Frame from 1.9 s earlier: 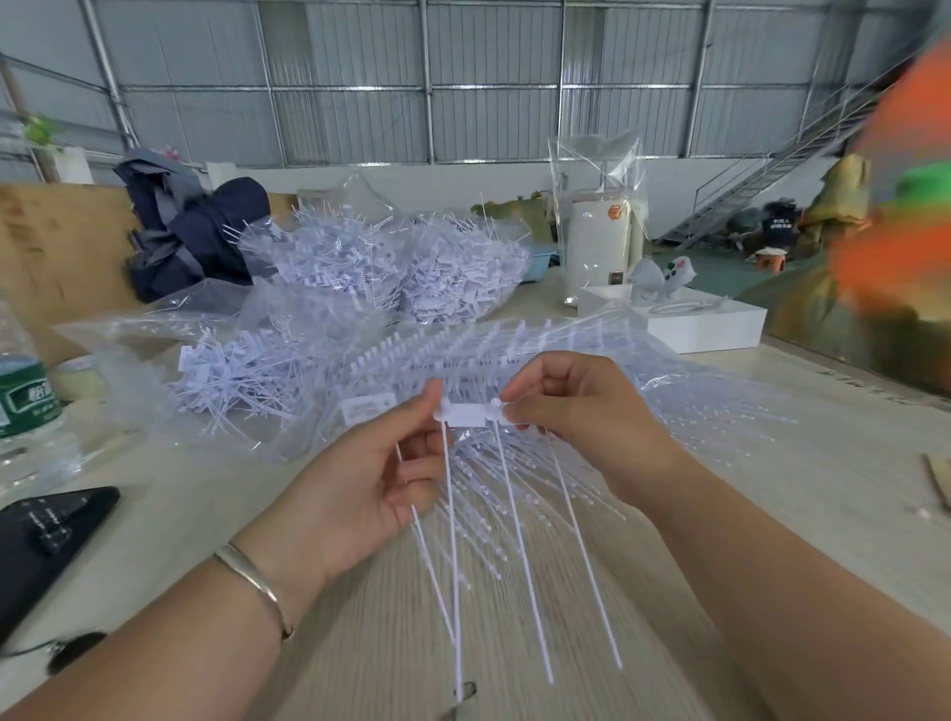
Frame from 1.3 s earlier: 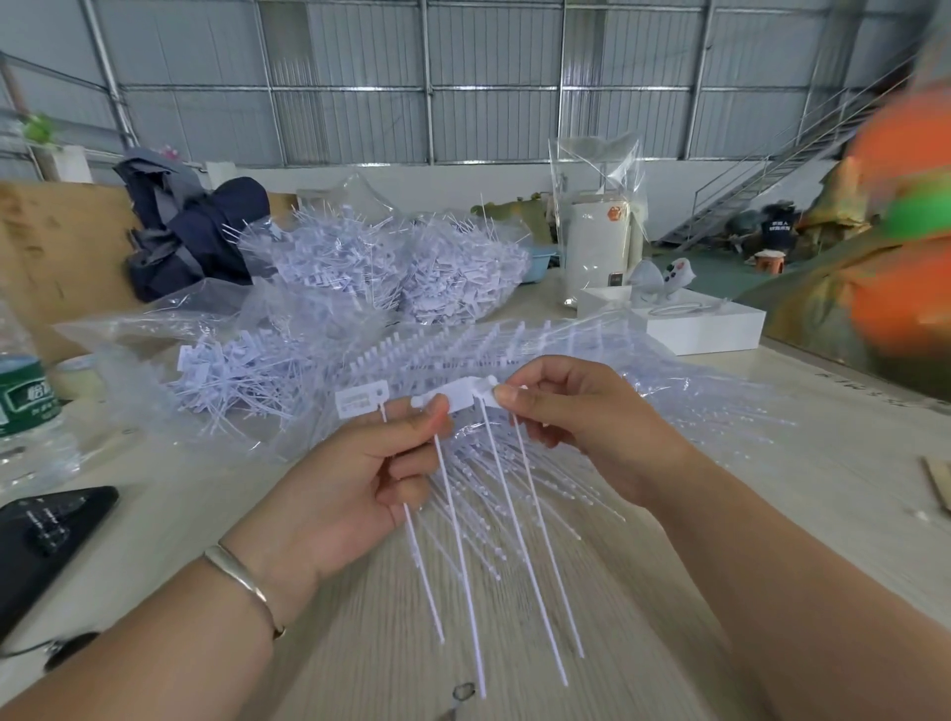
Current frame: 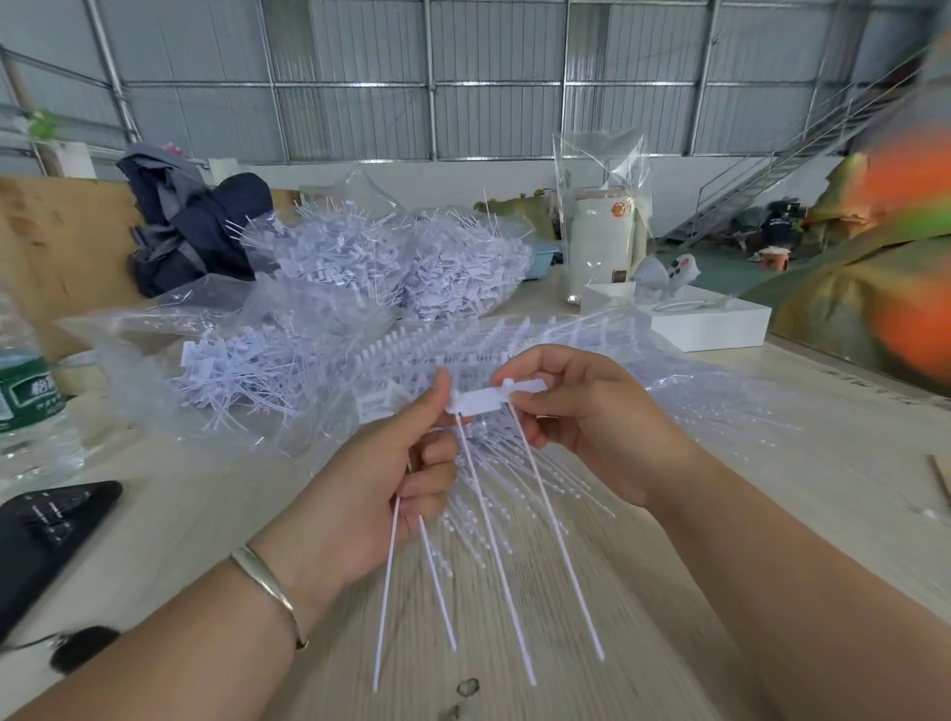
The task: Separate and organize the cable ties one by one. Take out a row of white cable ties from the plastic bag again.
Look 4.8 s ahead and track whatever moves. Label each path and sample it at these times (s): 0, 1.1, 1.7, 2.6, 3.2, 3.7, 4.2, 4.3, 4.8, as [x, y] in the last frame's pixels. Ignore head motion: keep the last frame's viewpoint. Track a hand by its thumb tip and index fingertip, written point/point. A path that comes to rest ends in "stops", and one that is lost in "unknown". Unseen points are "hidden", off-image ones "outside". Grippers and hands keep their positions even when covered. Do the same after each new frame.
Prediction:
small bunch of white cable ties: [473, 453] [468, 464] [450, 457] [415, 438] [404, 409] [268, 316] hidden hidden hidden
left hand: [459, 376]/[459, 416] [496, 425]/[474, 437] [472, 363]/[429, 418] [409, 334]/[438, 413] [392, 333]/[421, 395] [277, 344]/[310, 363] [273, 388]/[280, 395] [278, 388]/[290, 389] [364, 425]/[372, 372]
right hand: [511, 400]/[497, 388] [490, 417]/[488, 417] [512, 373]/[526, 384] [437, 495]/[401, 518] [457, 434]/[470, 481] [314, 332]/[345, 354] [196, 343]/[215, 316] [223, 341]/[231, 318] [387, 332]/[352, 339]

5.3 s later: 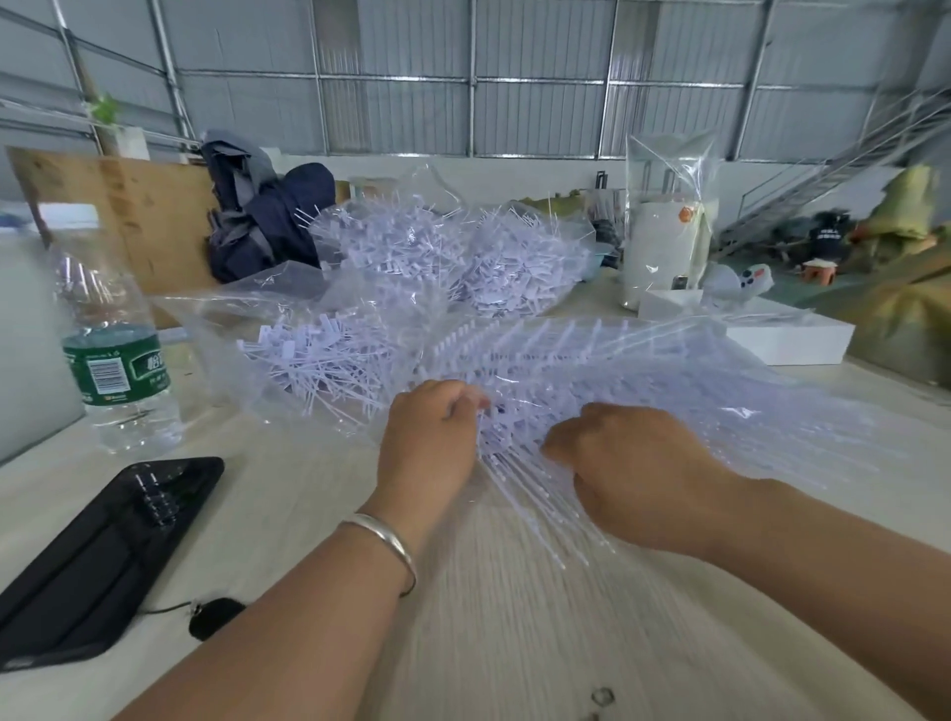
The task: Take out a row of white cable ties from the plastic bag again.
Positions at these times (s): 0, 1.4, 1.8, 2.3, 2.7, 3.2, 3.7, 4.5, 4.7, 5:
long row of joined white cable ties: hidden hidden hidden [584, 553] [803, 486] [721, 473] [699, 469] [782, 429] [830, 338] [699, 354]
clear plastic bag of cable tie rows: [609, 389] [606, 385] [607, 385] [628, 392] [646, 402] [657, 403] [640, 397] [654, 394] stops
left hand: [462, 391]/[496, 399] [494, 378]/[516, 398] [509, 398]/[520, 374] [522, 428]/[525, 391] [507, 428]/[508, 391] [592, 466]/[583, 397] [581, 477]/[580, 425] [564, 458]/[571, 420] [551, 429]/[562, 398] [447, 369]/[478, 378]
right hand: [580, 461]/[558, 466] [514, 450]/[513, 445] [518, 447]/[528, 453] [528, 493]/[566, 490] [627, 586]/[653, 562] [771, 494]/[693, 461] [697, 464]/[664, 445] [772, 439]/[756, 411] [727, 363]/[730, 349] [607, 346]/[622, 345]

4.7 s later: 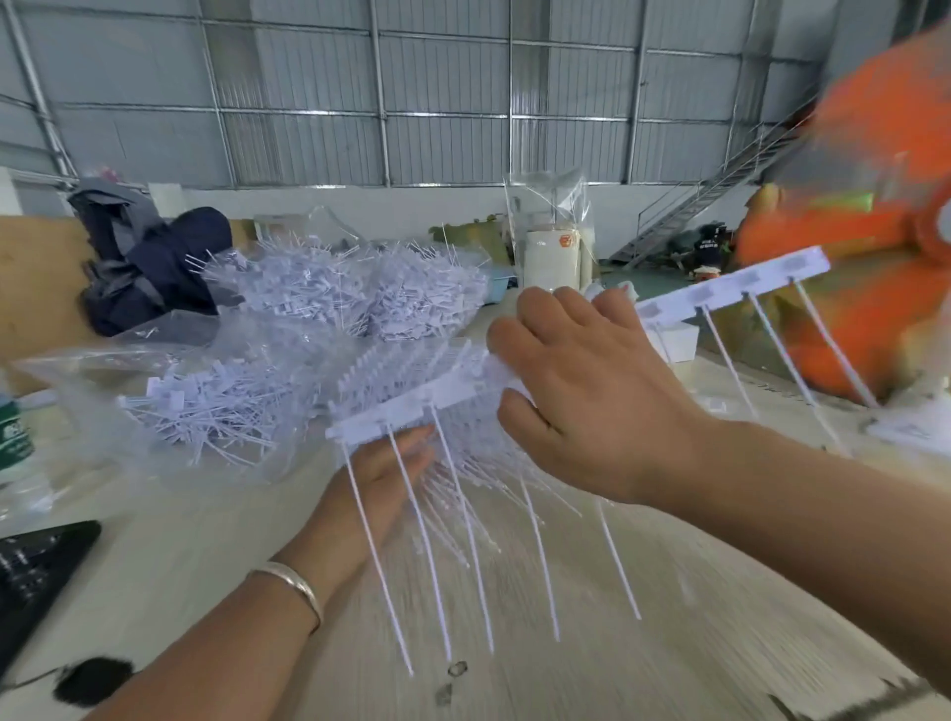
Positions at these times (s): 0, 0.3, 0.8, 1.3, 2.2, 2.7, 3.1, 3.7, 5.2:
long row of joined white cable ties: [572, 354] [530, 369] [520, 417] [522, 418] [529, 411] [549, 419] [550, 415] [525, 410] [530, 422]
bunch of loose white cable ties: hidden hidden hidden hidden hidden [370, 475] [351, 488] [358, 481] [358, 496]
left hand: [426, 447]/[436, 418] [325, 404]/[354, 409] [380, 426]/[380, 422] [407, 424]/[397, 418] [401, 424]/[397, 432] [406, 454]/[398, 452] [400, 435]/[370, 447] [407, 422]/[398, 446] [426, 437]/[417, 445]
right hand: [512, 379]/[527, 366] [458, 370]/[480, 366] [470, 411]/[482, 417] [456, 401]/[499, 443] [478, 383]/[524, 413] [487, 399]/[533, 426] [499, 403]/[519, 425] [466, 402]/[504, 417] [478, 413]/[482, 422]

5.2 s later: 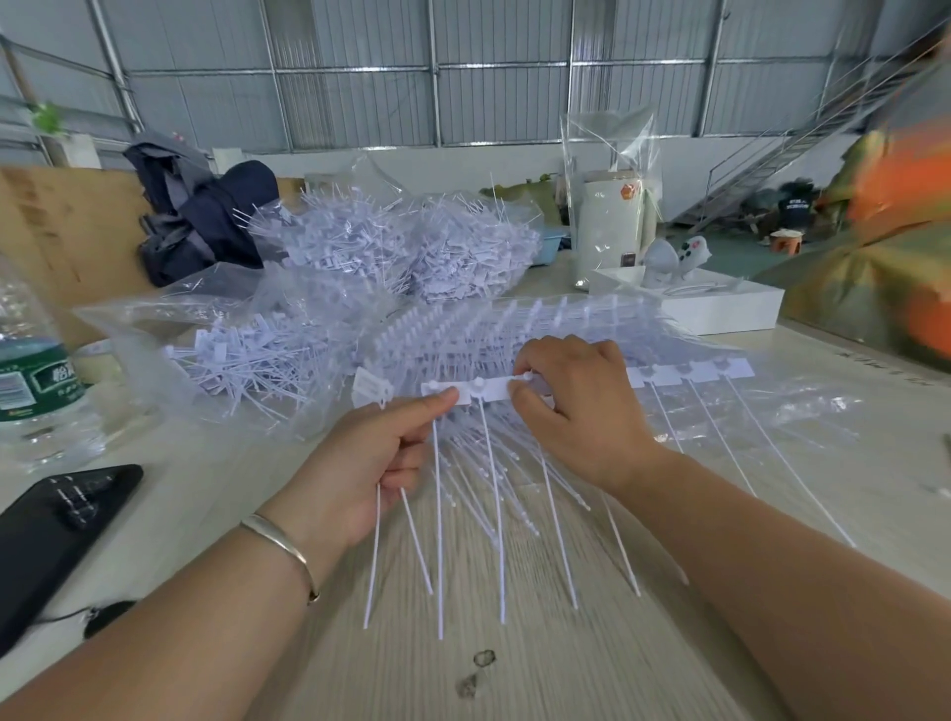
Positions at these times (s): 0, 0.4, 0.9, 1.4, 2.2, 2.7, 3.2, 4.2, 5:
bunch of loose white cable ties: [383, 458] [380, 449] [418, 460] [396, 455] [395, 456] [397, 451] [393, 446] [394, 442] [403, 446]
left hand: [459, 399]/[450, 407] [446, 389]/[415, 401] [485, 411]/[490, 424] [452, 392]/[457, 408] [442, 390]/[425, 416] [438, 371]/[432, 408] [458, 402]/[449, 409] [441, 381]/[424, 401] [437, 390]/[457, 387]
right hand: [520, 375]/[523, 385] [509, 352]/[553, 382] [479, 377]/[496, 415] [502, 366]/[537, 381] [521, 379]/[540, 393] [510, 397]/[511, 384] [518, 367]/[530, 388] [517, 364]/[516, 380] [508, 372]/[509, 378]

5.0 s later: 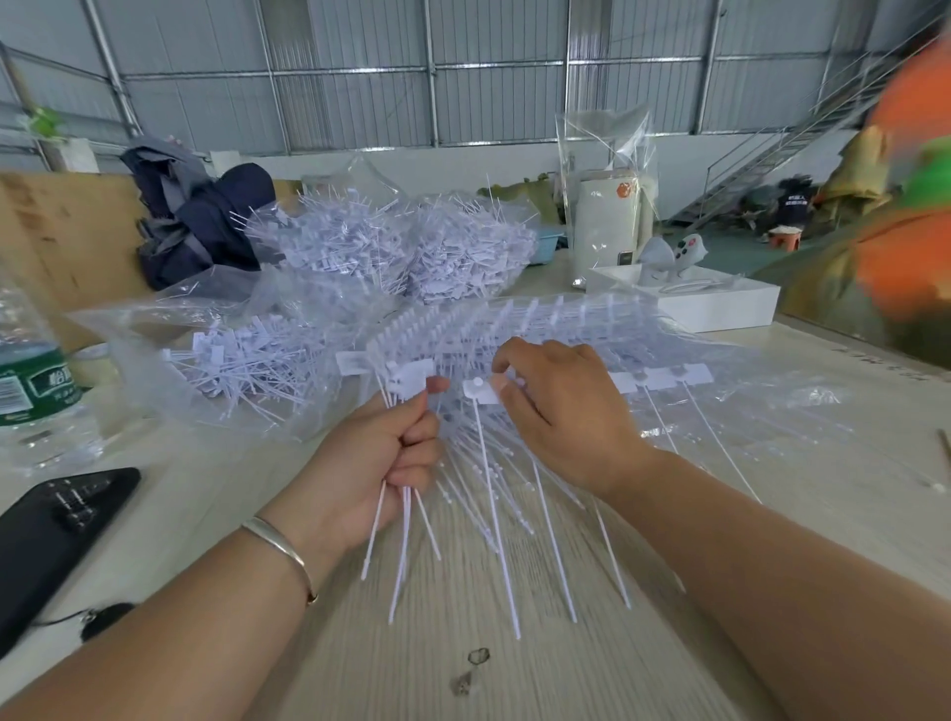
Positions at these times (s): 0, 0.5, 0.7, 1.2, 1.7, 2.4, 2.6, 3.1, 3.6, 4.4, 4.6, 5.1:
long row of joined white cable ties: [580, 387] [564, 402] [564, 403] [543, 387] [520, 381] [532, 383] [532, 393] [536, 388] [527, 389] [496, 403] [497, 399] [562, 378]
bunch of loose white cable ties: [398, 446] [399, 444] [394, 444] [383, 443] [398, 438] [391, 442] [388, 443] [387, 442] [387, 442] [424, 444] [417, 444] [372, 450]
left hand: [432, 390]/[451, 386] [468, 413]/[457, 414] [459, 412]/[445, 410] [450, 391]/[436, 406] [445, 385]/[429, 399] [433, 384]/[416, 405] [439, 401]/[416, 413] [430, 388]/[417, 404] [456, 405]/[438, 406] [483, 418]/[484, 411] [462, 407]/[474, 408] [431, 398]/[400, 408]
right hand: [502, 372]/[503, 377] [475, 390]/[485, 392] [471, 391]/[499, 380] [495, 368]/[551, 389] [477, 370]/[525, 402] [495, 354]/[521, 388] [497, 366]/[531, 406] [517, 377]/[513, 388] [507, 387]/[503, 383] [476, 365]/[482, 403] [487, 361]/[510, 394] [532, 337]/[576, 377]

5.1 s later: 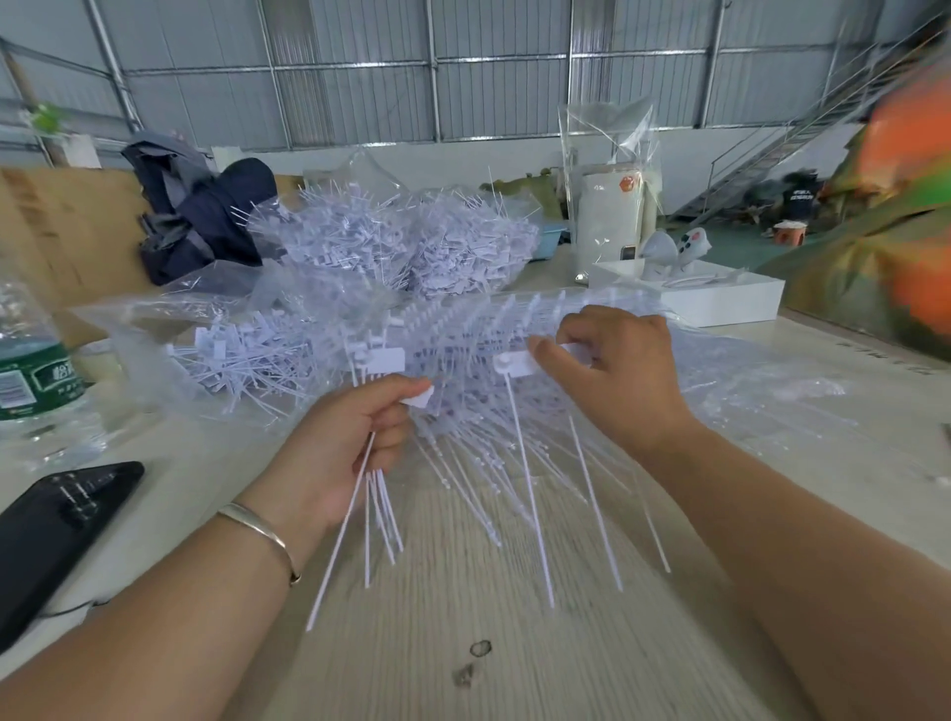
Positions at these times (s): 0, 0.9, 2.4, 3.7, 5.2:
long row of joined white cable ties: [565, 372] [518, 380] [524, 369] [490, 394] [507, 400]
bunch of loose white cable ties: [374, 443] [386, 437] [403, 434] [401, 434] [407, 445]
left hand: [433, 391]/[402, 401] [451, 388]/[439, 404] [444, 384]/[441, 395] [457, 394]/[430, 409] [475, 393]/[462, 406]
right hand: [534, 331]/[578, 370] [511, 360]/[513, 369] [512, 345]/[531, 362] [497, 390]/[494, 375] [489, 401]/[498, 375]

